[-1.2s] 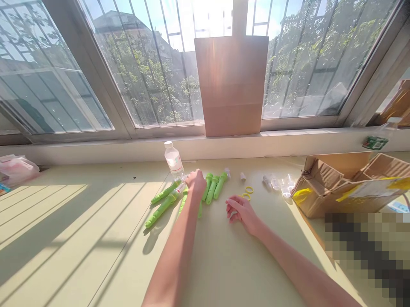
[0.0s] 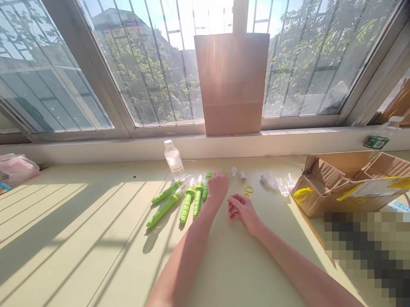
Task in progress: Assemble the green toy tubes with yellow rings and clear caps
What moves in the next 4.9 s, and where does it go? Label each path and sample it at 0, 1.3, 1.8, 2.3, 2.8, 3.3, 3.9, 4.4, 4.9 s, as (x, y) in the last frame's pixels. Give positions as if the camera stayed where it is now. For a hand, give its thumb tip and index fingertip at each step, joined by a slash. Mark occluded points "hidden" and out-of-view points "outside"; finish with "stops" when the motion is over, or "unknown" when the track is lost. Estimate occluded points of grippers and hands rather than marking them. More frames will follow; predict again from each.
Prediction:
green ribbed toy tube: (220, 184) (220, 184) (220, 184) (222, 181) (226, 187) (232, 186) (229, 190) (235, 190) (235, 191)
yellow ring: (249, 188) (249, 188) (241, 190) (242, 187) (243, 188) stops
left hand: (224, 177)/(223, 179) (237, 183)/(236, 189) (236, 183)/(235, 191) (231, 187)/(228, 183) (230, 188)/(227, 182) (231, 190)/(232, 188) (230, 194)/(230, 192) (232, 194)/(235, 190) (232, 195)/(235, 190)
right hand: (228, 198)/(230, 205) (241, 197)/(240, 198) (239, 196)/(237, 192) (241, 193)/(241, 196) (243, 194)/(241, 195) (247, 192)/(244, 191) (248, 191)/(245, 190) (246, 192)/(243, 187) (244, 190)/(243, 188)

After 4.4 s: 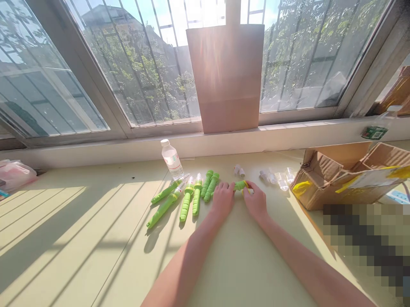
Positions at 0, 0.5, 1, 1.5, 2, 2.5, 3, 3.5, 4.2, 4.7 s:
right hand: (245, 188)/(242, 183) (242, 187)/(242, 184) (242, 187)/(242, 184) (240, 186)/(245, 185) (240, 186)/(246, 184) (239, 185)/(246, 186) (240, 185)/(250, 186) (239, 185)/(248, 185) (241, 185)/(250, 187) (237, 186)/(248, 186)

